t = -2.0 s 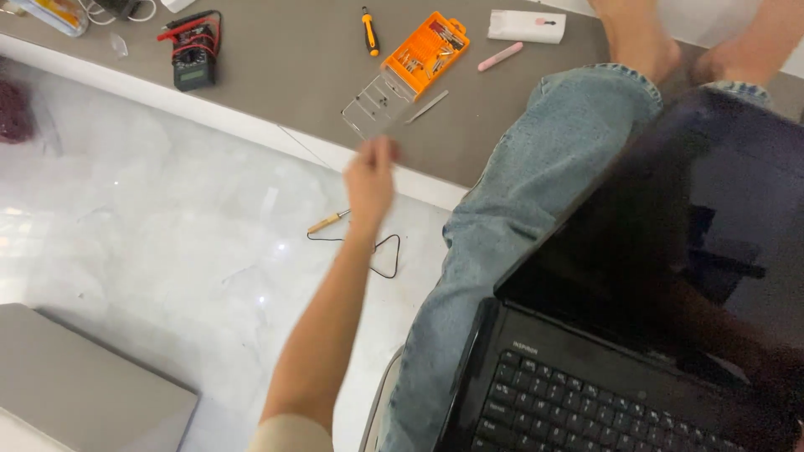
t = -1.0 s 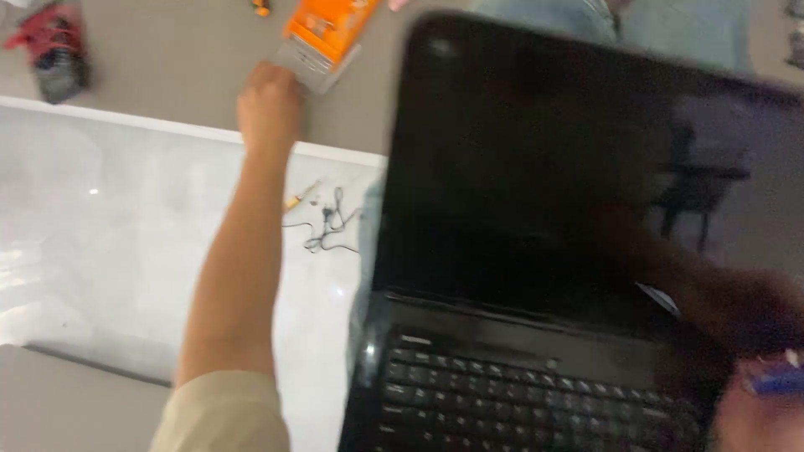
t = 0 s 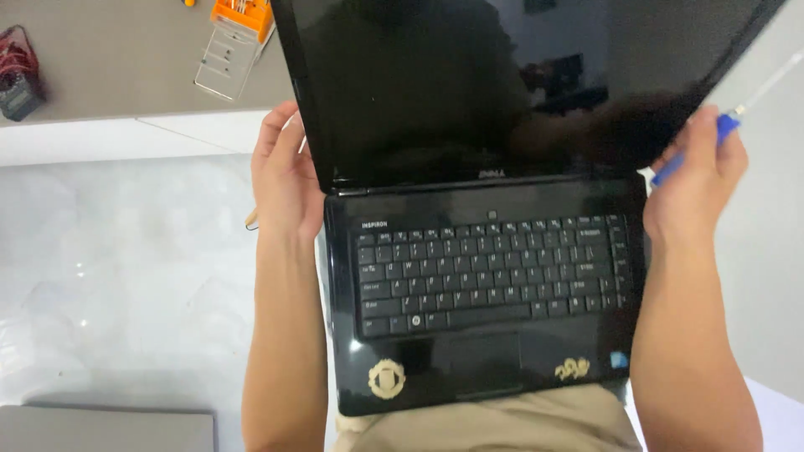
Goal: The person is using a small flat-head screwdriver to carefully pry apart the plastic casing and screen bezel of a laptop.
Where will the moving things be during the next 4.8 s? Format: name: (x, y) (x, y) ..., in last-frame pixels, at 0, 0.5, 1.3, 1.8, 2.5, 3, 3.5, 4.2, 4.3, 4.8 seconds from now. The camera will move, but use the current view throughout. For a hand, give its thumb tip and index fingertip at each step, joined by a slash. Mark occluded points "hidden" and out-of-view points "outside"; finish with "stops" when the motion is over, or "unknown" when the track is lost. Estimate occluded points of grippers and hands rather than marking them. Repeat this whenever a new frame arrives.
black Dell laptop: (490, 188) (468, 178) (492, 189) stops
blue-handled screwdriver: (725, 126) (507, 237) (498, 333) (493, 328) (480, 314) (486, 317) (482, 328) (482, 316) (480, 316) (472, 307)
tiny screw: hidden hidden (370, 269) (376, 271) (394, 279) (390, 292) (392, 316) (376, 306) (378, 305) (384, 259)
left hand: (305, 115)/(298, 108) (297, 128)/(298, 118) (346, 260)/(350, 261) (367, 264)/(368, 261) (384, 273)/(384, 268) (383, 290)/(387, 284) (385, 311)/(388, 311) (366, 310)/(382, 300) (366, 306)/(383, 298) (371, 260)/(381, 242)
right hand: (710, 110)/(692, 141) (512, 251)/(512, 224) (512, 349)/(510, 329) (508, 343)/(508, 326) (493, 332)/(495, 317) (495, 327)/(499, 318) (493, 336)/(497, 330) (492, 329)/(497, 314) (489, 330)/(494, 313) (496, 331)/(494, 309)

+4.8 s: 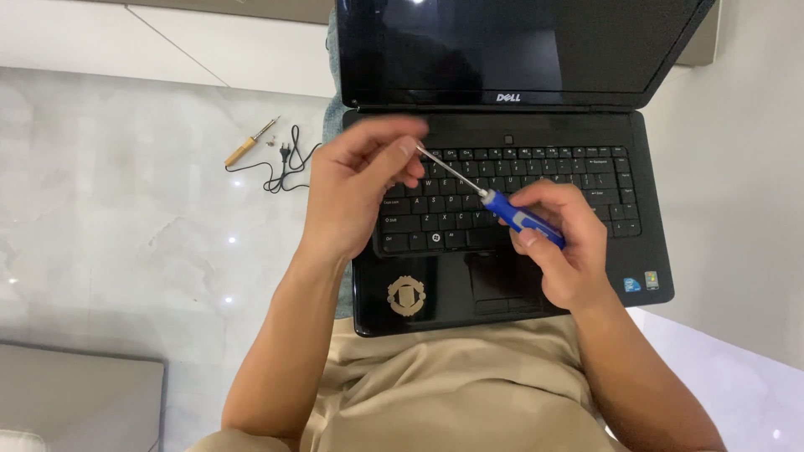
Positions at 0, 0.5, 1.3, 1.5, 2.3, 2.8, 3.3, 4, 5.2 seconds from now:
blue-handled screwdriver: (498, 205) (393, 197) (372, 205) (374, 196) (373, 179) (373, 174) (368, 174) (378, 164) (373, 166)
tiny screw: (417, 146) (321, 116) (358, 114) (363, 108) (363, 104) (364, 103) (359, 104) hidden hidden
left hand: (405, 146)/(415, 129) (318, 113)/(326, 115) (347, 124)/(357, 130) (355, 121)/(363, 124) (362, 124)/(366, 131) (352, 120)/(369, 138) (362, 125)/(370, 152) (387, 186)/(394, 167) (387, 190)/(384, 169)
right hand: (521, 225)/(518, 206) (416, 234)/(399, 222) (364, 307)/(352, 249) (359, 294)/(353, 239) (362, 266)/(356, 220) (362, 263)/(355, 212) (375, 256)/(349, 239) (385, 235)/(378, 204) (393, 225)/(389, 211)

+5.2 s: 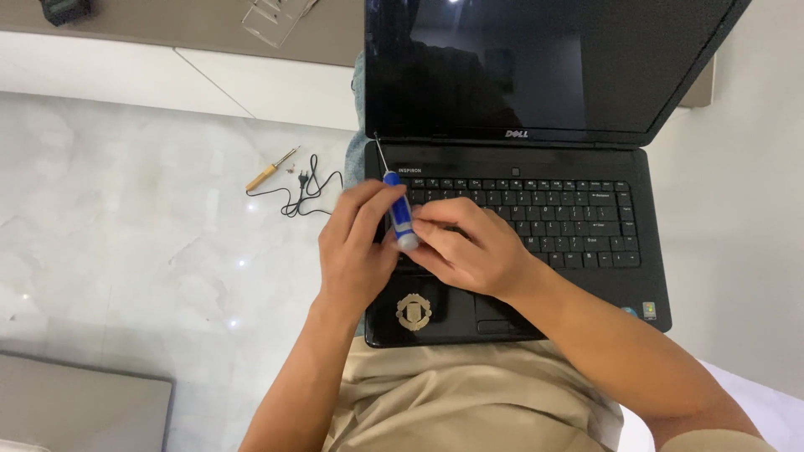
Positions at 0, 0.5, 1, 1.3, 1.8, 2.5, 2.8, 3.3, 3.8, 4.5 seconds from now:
left hand: (405, 209)/(404, 190) (408, 208)/(409, 189) (402, 201)/(397, 181) (403, 205)/(405, 182) (403, 208)/(403, 190) (398, 205)/(406, 187) (399, 203)/(408, 184) (400, 206)/(403, 189) (387, 205)/(385, 188) (386, 179)/(391, 147)
right hand: (409, 240)/(407, 226) (412, 235)/(395, 225) (408, 241)/(401, 226) (407, 237)/(401, 228) (398, 237)/(401, 220) (402, 241)/(401, 223) (399, 243)/(392, 226) (400, 231)/(380, 223) (393, 231)/(379, 214) (387, 219)/(374, 198)

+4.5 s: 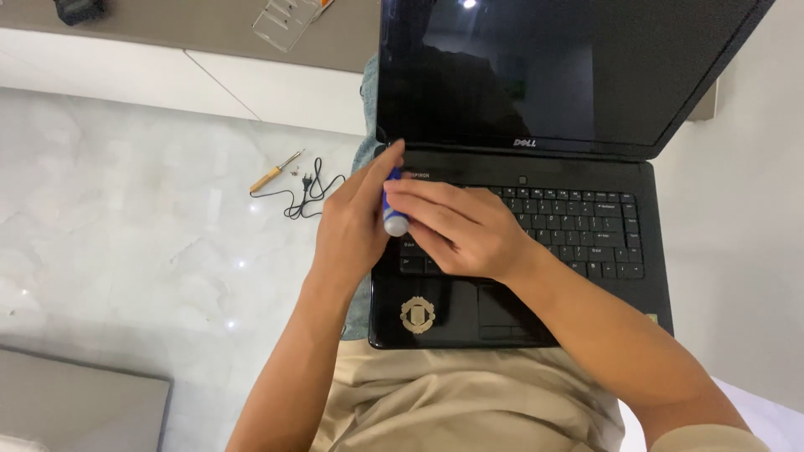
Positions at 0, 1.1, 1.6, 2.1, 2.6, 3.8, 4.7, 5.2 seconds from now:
black Dell laptop: (520, 161) (520, 161) (520, 161) (520, 161) (520, 161) (535, 189) (522, 228) (530, 215)
blue-handled screwdriver: (393, 182) (394, 187) (402, 198) (416, 193) (405, 183) (482, 280) (480, 303) (475, 295)
left hand: (396, 180)/(402, 148) (410, 168)/(405, 156) (406, 172)/(406, 158) (423, 181)/(424, 161) (414, 177)/(396, 153) (396, 169)/(411, 155) (407, 198)/(423, 174) (420, 203)/(440, 185)
right hand: (398, 218)/(386, 197) (393, 214)/(392, 191) (400, 219)/(390, 193) (400, 223)/(408, 202) (404, 235)/(390, 213) (524, 303)/(514, 278) (489, 323)/(526, 354) (474, 307)/(522, 346)

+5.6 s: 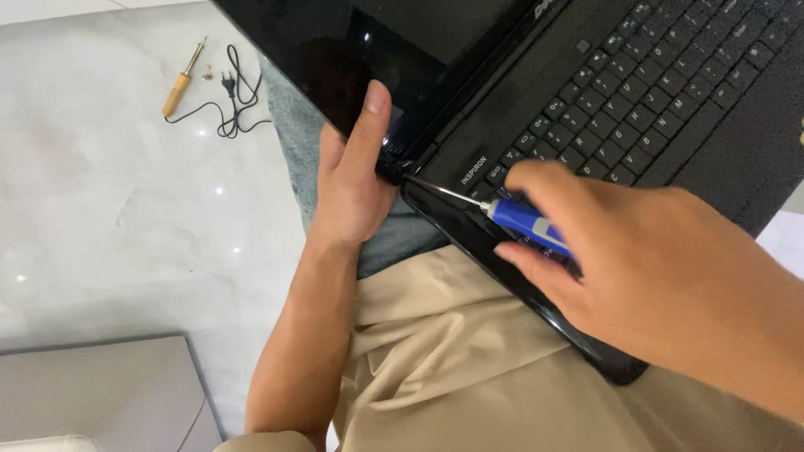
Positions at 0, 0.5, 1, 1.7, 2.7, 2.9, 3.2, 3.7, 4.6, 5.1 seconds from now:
black Dell laptop: (538, 63) (547, 51) (559, 28) (567, 32) (567, 23) (572, 22) (565, 17) outside outside outside
blue-handled screwdriver: (506, 213) (504, 196) (493, 207) (478, 205) (479, 200) (490, 202) (538, 198) outside outside outside
left hand: (377, 90)/(405, 56) (375, 91)/(386, 56) (369, 81)/(388, 51) (368, 66)/(402, 37) (371, 48)/(396, 26) (373, 45)/(411, 27) outside/(389, 15) unknown
right hand: (514, 249)/(528, 197) (496, 209)/(576, 249) (553, 211)/(546, 233) (486, 211)/(495, 250) (475, 216)/(490, 251) (474, 200)/(480, 241) (534, 175)/(533, 236) outside outside outside

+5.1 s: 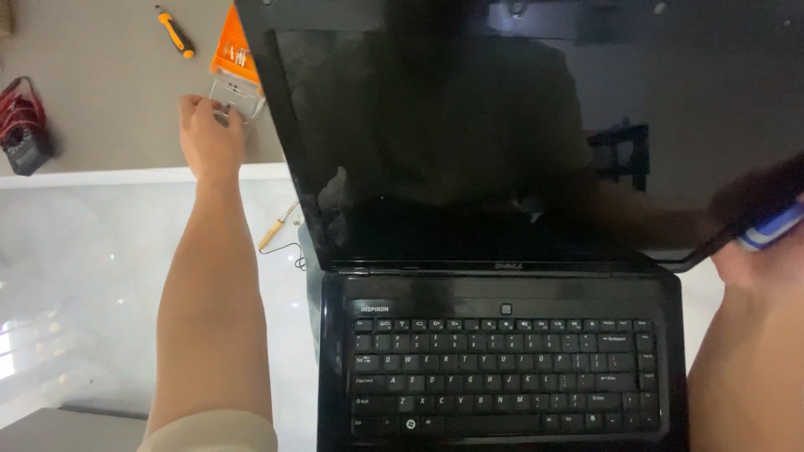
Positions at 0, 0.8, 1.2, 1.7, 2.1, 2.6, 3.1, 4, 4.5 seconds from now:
black Dell laptop: (505, 257) (505, 262) (510, 293) (518, 335) stops
blue-handled screwdriver: (781, 222) (793, 216) outside outside outside outside outside outside outside
tiny screw: hidden hidden hidden hidden hidden (678, 346) (660, 334) (658, 335) (667, 345)
left hand: (234, 110)/(225, 112) (213, 106)/(217, 110) (133, 138)/(116, 149) (682, 413)/(691, 378) (680, 351)/(684, 332) (660, 346)/(669, 331) (654, 340)/(665, 323) (655, 340)/(667, 322) (664, 350)/(675, 334)
right hand: (800, 191)/(781, 177) outside/(792, 180) outside/(791, 147) outside outside outside/(672, 451) outside outside/(677, 436) outside

